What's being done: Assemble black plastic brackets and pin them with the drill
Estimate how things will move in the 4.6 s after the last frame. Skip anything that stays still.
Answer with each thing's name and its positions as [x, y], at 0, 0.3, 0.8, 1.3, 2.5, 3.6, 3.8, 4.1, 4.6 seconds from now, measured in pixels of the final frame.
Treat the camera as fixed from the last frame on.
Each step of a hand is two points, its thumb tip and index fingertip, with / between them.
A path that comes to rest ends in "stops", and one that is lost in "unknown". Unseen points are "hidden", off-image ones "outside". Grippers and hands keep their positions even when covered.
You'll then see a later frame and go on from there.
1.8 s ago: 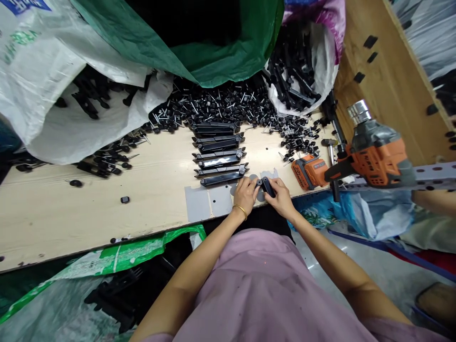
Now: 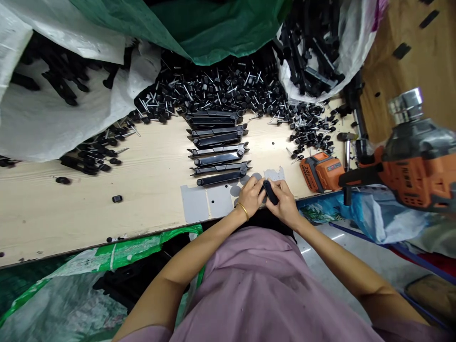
black plastic bracket housing: [271, 192] [271, 192] [271, 188] hidden [238, 201] [251, 229] [251, 226] [245, 206] [233, 199]
black forked plastic arm: hidden hidden hidden hidden [266, 170] [265, 181] [272, 184] [277, 195] [278, 189]
left hand: [264, 188]/[266, 180] [266, 187]/[267, 178] [262, 190]/[263, 177] [261, 203]/[267, 201] [250, 210]/[248, 202] [252, 235]/[255, 218] [250, 232]/[252, 217] [237, 211]/[243, 201] [212, 214]/[202, 200]
right hand: [269, 198]/[265, 179] [269, 197]/[265, 179] [268, 198]/[262, 178] [300, 87]/[306, 75] [264, 189]/[272, 194] [252, 207]/[252, 218] [256, 204]/[254, 215] [261, 212]/[264, 220] [253, 205]/[246, 190]

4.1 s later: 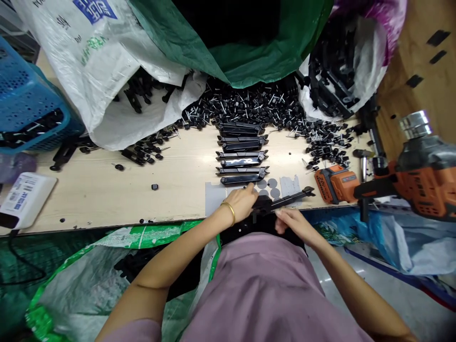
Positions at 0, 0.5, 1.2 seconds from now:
black plastic bracket housing: [261, 205] [250, 198] [248, 198]
left hand: [252, 208]/[259, 201] [231, 208]/[223, 195] [237, 207]/[228, 192]
right hand: [277, 210]/[278, 220] [268, 205]/[263, 191] [268, 205]/[262, 192]

